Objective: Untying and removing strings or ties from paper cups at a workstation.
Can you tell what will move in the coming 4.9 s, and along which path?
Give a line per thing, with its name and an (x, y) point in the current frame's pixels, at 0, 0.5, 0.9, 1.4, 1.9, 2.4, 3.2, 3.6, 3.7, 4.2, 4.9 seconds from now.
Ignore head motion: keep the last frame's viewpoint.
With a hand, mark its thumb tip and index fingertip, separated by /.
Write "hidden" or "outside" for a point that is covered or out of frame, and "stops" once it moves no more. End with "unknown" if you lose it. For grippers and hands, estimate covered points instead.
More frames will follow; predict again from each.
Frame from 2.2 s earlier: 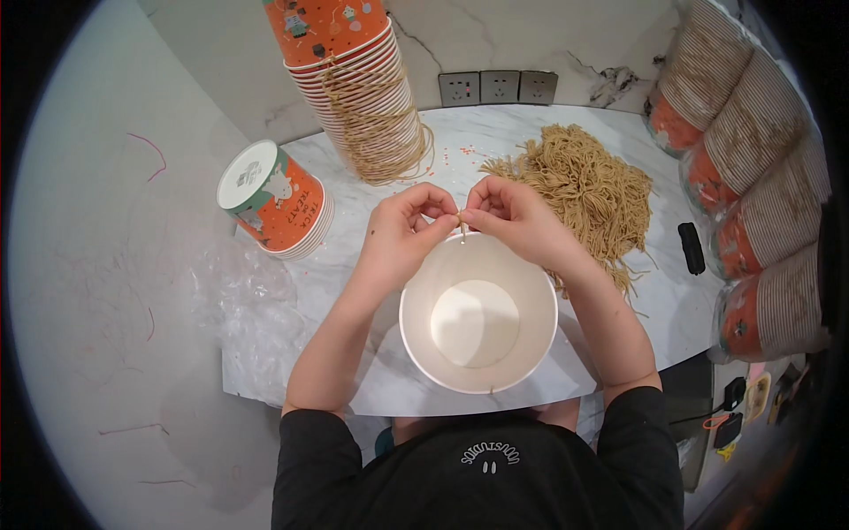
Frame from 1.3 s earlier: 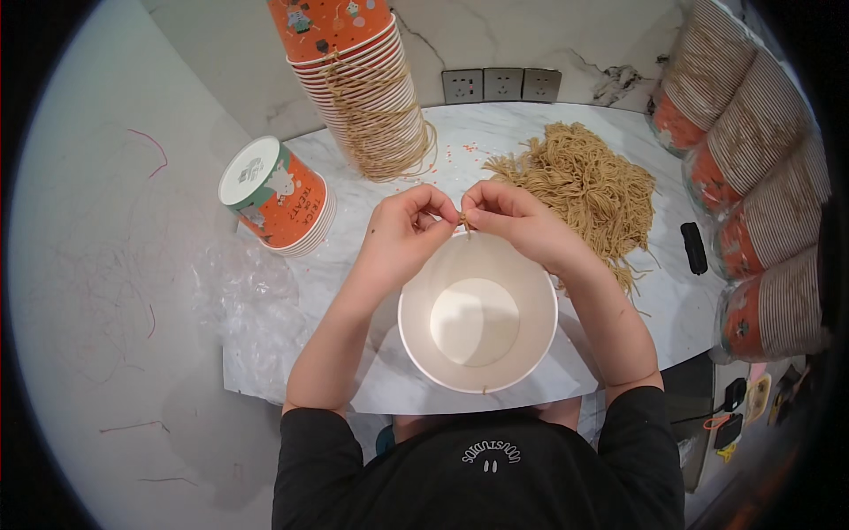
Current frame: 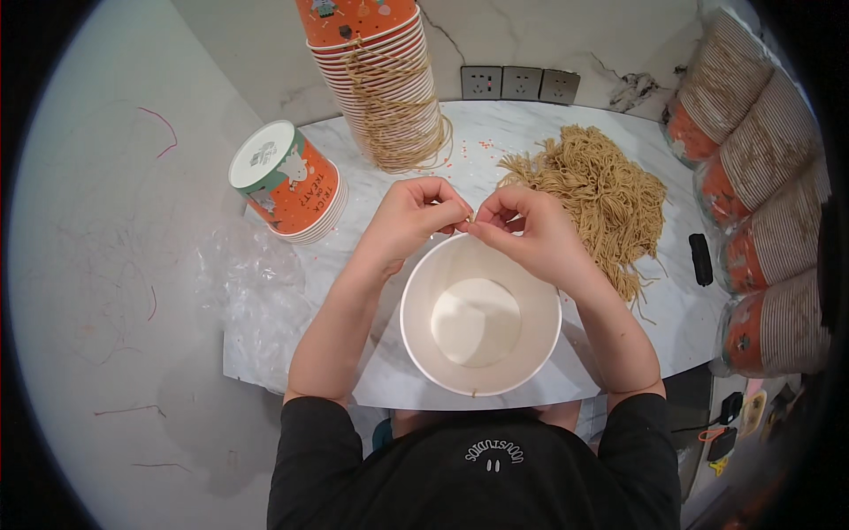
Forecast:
orange Halloween paper bucket: (480, 314) (482, 322) (477, 318) (455, 323) (471, 316) (492, 315) (486, 124) outside outside outside outside
orange Halloween paper bucket: (284, 179) (284, 179) (284, 179) (284, 179) (284, 179) (284, 179) (284, 179) (284, 179) (283, 181) (293, 173) (197, 135)
tan twine string: (468, 221) (477, 226) (464, 226) (449, 226) (479, 232) (440, 290) (542, 205) hidden hidden hidden hidden
left hand: (465, 208)/(465, 212) (466, 220)/(464, 217) (459, 215)/(456, 200) (433, 216)/(436, 214) (438, 217)/(443, 214) (406, 278)/(417, 259) (485, 242)/(503, 210) (295, 145)/(251, 116) (281, 166)/(226, 151) (297, 168)/(255, 154) (210, 159)/(136, 169)
right hand: (481, 229)/(487, 229) (480, 210)/(485, 228) (472, 225)/(471, 237) (476, 234)/(473, 242) (490, 251)/(494, 246) (503, 217)/(503, 226) (582, 159)/(484, 153) outside outside outside (440, 261)/(436, 245)

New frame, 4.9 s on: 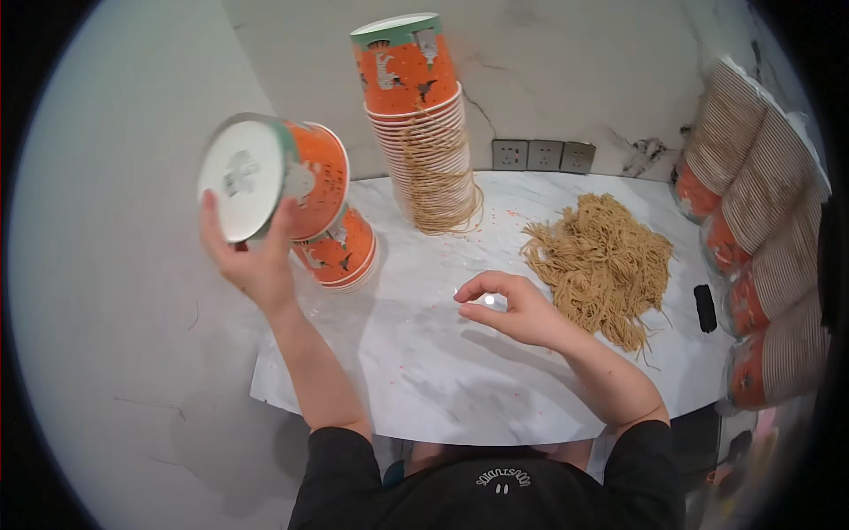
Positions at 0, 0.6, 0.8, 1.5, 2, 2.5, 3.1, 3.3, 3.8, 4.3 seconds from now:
orange Halloween paper bucket: (273, 180) (505, 330) (520, 329) (543, 322) (543, 322) (543, 322) (543, 322) (543, 322) (521, 312) (544, 310)
tan twine string: hidden hidden hidden hidden hidden (551, 282) (560, 317) (569, 335) (614, 332) (550, 316)
left hand: (283, 203)/(210, 195) (406, 309)/(402, 284) (470, 351)/(464, 305) (539, 281)/(542, 244) (494, 268)/(491, 249) (538, 294)/(538, 264) (544, 321)/(545, 321) (556, 332)/(555, 340) (517, 373)/(547, 347) (532, 322)/(535, 273)
right hand: (466, 312)/(463, 299) (549, 306)/(538, 300) (576, 245)/(577, 246) (618, 235)/(618, 227) (579, 241)/(584, 236) (565, 290)/(565, 281) (571, 330)/(575, 316) (582, 344)/(586, 331) (621, 328)/(630, 318) (562, 320)/(567, 306)

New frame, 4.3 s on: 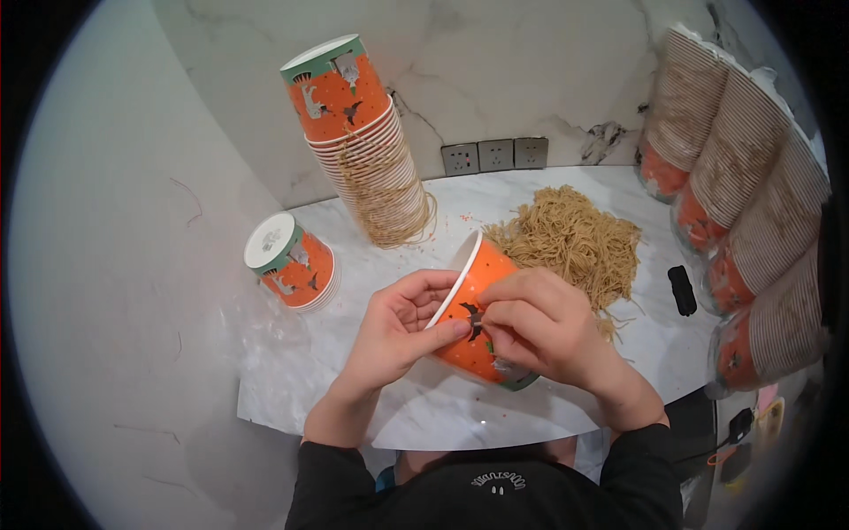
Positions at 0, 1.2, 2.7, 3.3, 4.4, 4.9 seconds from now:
orange Halloween paper bucket: (487, 314) (487, 323) (471, 329) (493, 361) (496, 428) (500, 418)
tan twine string: (480, 322) (485, 297) (477, 297) (482, 310) (447, 375) (436, 342)
left hand: (465, 329)/(468, 280) (462, 312)/(460, 306) (468, 309)/(473, 297) (471, 319)/(466, 306) (456, 345)/(471, 357) (382, 283)/(401, 292)
right hand: (497, 325)/(495, 311) (500, 306)/(500, 288) (501, 315)/(493, 296) (496, 314)/(487, 296) (463, 386)/(460, 383) (467, 373)/(463, 369)

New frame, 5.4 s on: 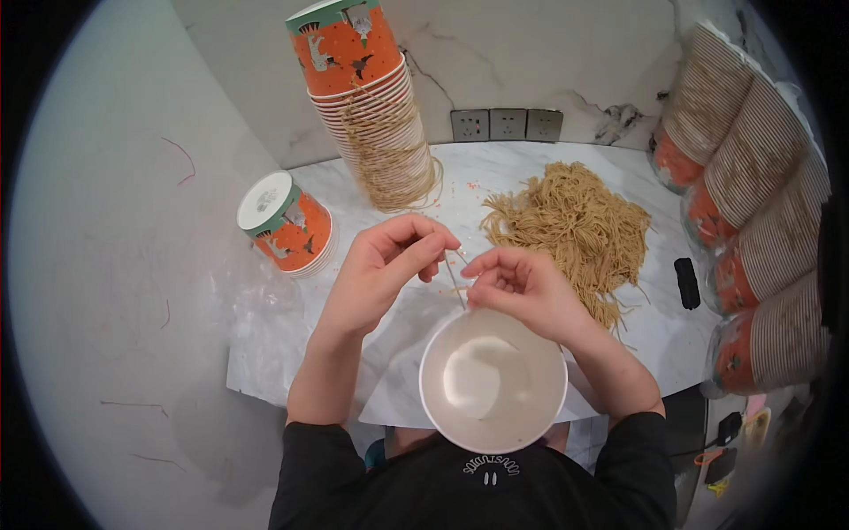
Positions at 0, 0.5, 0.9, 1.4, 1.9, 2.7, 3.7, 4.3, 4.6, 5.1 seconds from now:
orange Halloween paper bucket: (492, 380) (480, 374) (468, 376) (470, 387) (469, 375) (475, 364) (472, 375) (474, 365) (475, 364) (473, 354)
tan twine string: (454, 276) (454, 270) (448, 259) (461, 264) (462, 274) (481, 283) (452, 296) (466, 287) (469, 280) (471, 271)
left hand: (434, 235)/(449, 244) (430, 220)/(447, 215) (430, 240)/(451, 231) (453, 238)/(470, 226) (464, 290)/(462, 258) (448, 277)/(455, 242) (463, 267)/(467, 289) (461, 282)/(462, 283) (460, 277)/(458, 269) (462, 267)/(463, 260)
right hand: (475, 293)/(470, 283) (470, 288)/(469, 288) (469, 281)/(469, 279) (466, 296)/(461, 300) (473, 281)/(471, 277) (472, 290)/(479, 277) (467, 301)/(467, 292) (477, 289)/(477, 279) (479, 275)/(479, 270) (478, 259)/(478, 259)

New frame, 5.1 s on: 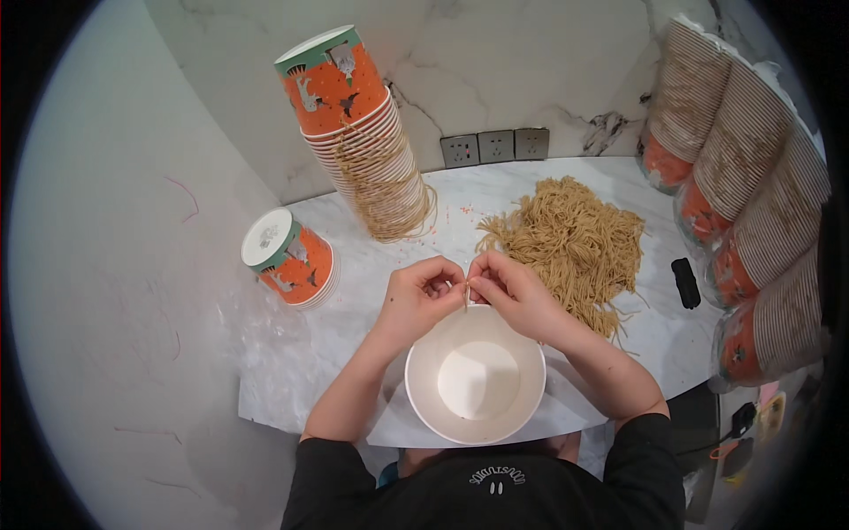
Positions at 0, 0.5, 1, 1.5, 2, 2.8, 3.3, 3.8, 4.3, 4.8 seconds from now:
orange Halloween paper bucket: (475, 374) (471, 373) (471, 366) (470, 369) (468, 370) (469, 377) (468, 377) (467, 385) (464, 395) (461, 399)
tan twine string: (467, 294) (464, 297) (465, 291) (463, 294) (465, 295) (450, 298) (453, 294) (453, 287) (441, 292) (439, 309)
left hand: (459, 291)/(459, 284) (463, 287)/(459, 283) (459, 285)/(456, 280) (456, 296)/(453, 291) (461, 300)/(454, 294) (447, 283)/(442, 284) (444, 281)/(439, 278) (452, 276)/(441, 249) (426, 264)/(407, 251) (425, 305)/(428, 293)
right hand: (472, 283)/(473, 283) (470, 287)/(472, 284) (469, 287)/(468, 286) (466, 286)/(462, 291) (468, 290)/(464, 293) (460, 304)/(465, 302) (462, 306)/(468, 305) (454, 292)/(451, 300) (453, 315)/(450, 328) (554, 207)/(548, 217)

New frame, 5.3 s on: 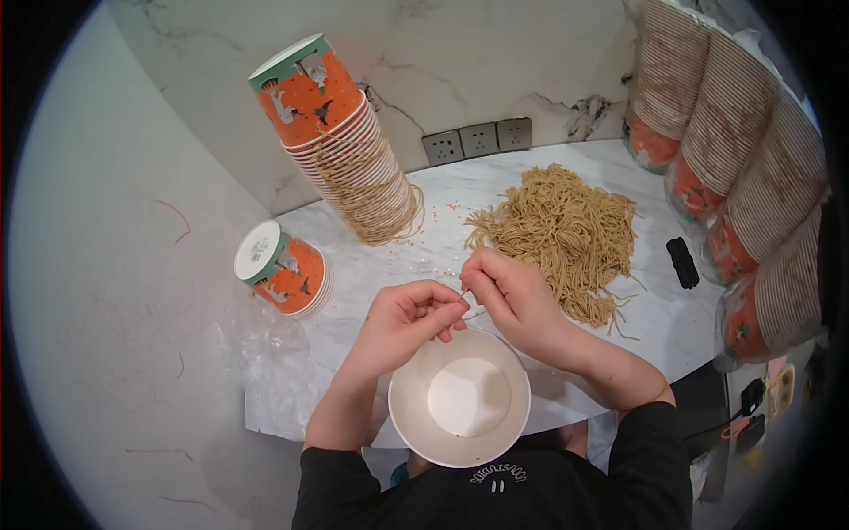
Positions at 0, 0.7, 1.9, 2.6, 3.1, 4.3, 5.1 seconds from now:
orange Halloween paper bucket: (459, 396) (459, 399) (456, 326) (450, 338) (472, 356) (507, 379) (504, 384)
tan twine string: (464, 299) (441, 344) (462, 317) (459, 315) (468, 296) (461, 317) (467, 311)
left hand: (457, 315)/(462, 298) (437, 375)/(434, 369) (453, 357)/(450, 305) (449, 324)/(458, 309) (456, 326)/(457, 312) (459, 322)/(460, 297) (451, 327)/(448, 316)
right hand: (471, 278)/(473, 282) (462, 354)/(461, 347) (480, 332)/(476, 314) (481, 322)/(471, 309) (494, 308)/(480, 293) (477, 321)/(474, 312) (480, 306)/(478, 301)

